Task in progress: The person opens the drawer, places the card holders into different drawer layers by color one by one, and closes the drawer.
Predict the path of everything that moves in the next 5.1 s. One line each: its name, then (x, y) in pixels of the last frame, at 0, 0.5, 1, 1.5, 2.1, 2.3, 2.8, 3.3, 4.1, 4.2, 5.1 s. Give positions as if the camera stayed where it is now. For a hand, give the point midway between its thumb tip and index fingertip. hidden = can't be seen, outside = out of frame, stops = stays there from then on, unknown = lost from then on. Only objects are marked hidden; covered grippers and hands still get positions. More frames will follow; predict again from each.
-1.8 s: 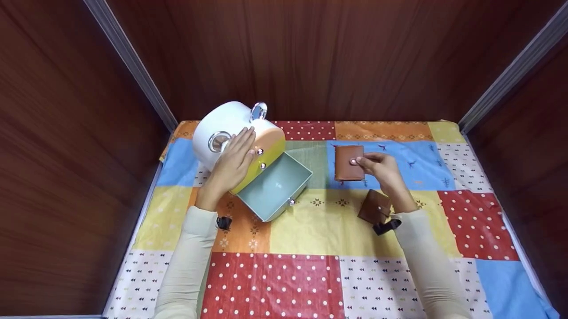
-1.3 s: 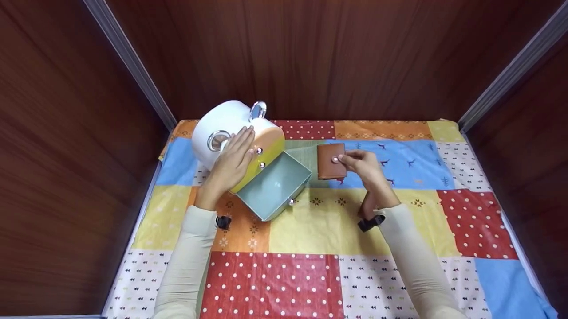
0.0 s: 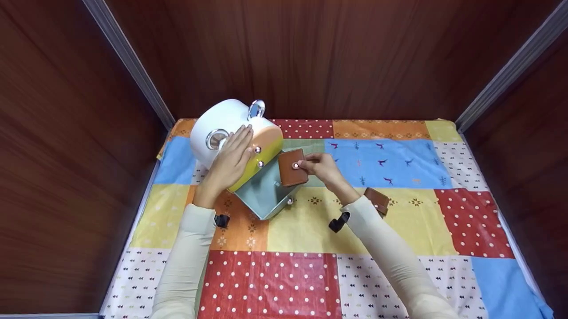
brown leather card holder: (293, 167) (281, 175) (274, 182) (269, 188) stops
right hand: (303, 159) (291, 166) (284, 173) (279, 179) (276, 181) (279, 180) (284, 179) (288, 173) (317, 167) (322, 167) (368, 169)

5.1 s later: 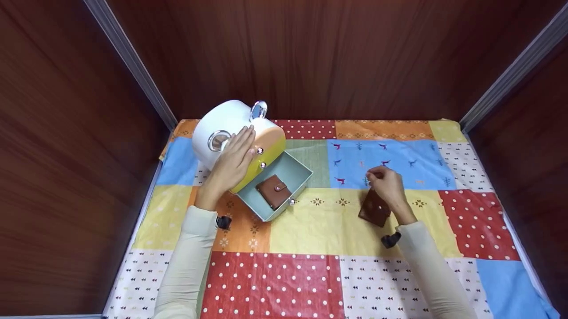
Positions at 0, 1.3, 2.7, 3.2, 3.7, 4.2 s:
brown leather card holder: (375, 208) (375, 208) (374, 207) (372, 202) (369, 200) (370, 197)
right hand: (371, 170) (392, 196) (392, 198) (381, 196) (381, 193) (382, 190)

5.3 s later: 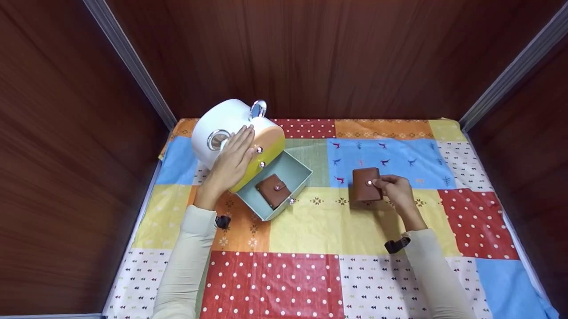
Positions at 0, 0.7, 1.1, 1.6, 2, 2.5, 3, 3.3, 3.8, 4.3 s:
brown leather card holder: (367, 184) (357, 176) (345, 173) (330, 172) (319, 171) (304, 173) (293, 174) (288, 175) (285, 177) (282, 179)
right hand: (379, 176) (369, 167) (357, 163) (342, 162) (330, 161) (315, 163) (303, 164) (299, 164) (296, 167) (293, 167)

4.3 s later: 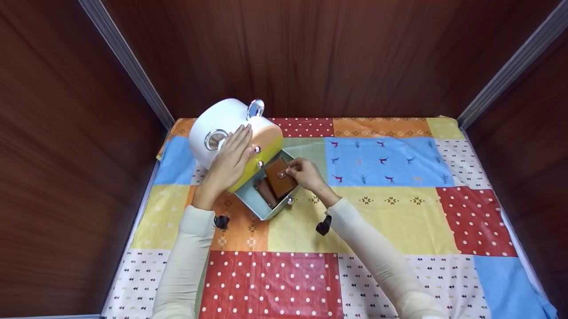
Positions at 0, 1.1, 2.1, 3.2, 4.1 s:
right hand: (292, 165) (296, 171) (306, 192) (294, 201) (291, 197)

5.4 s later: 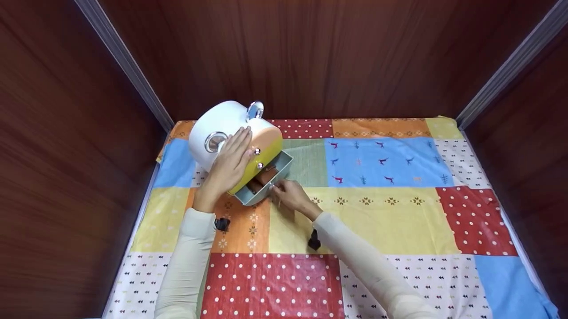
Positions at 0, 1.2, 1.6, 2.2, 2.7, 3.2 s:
right hand: (277, 187) (272, 183) (269, 181) stops

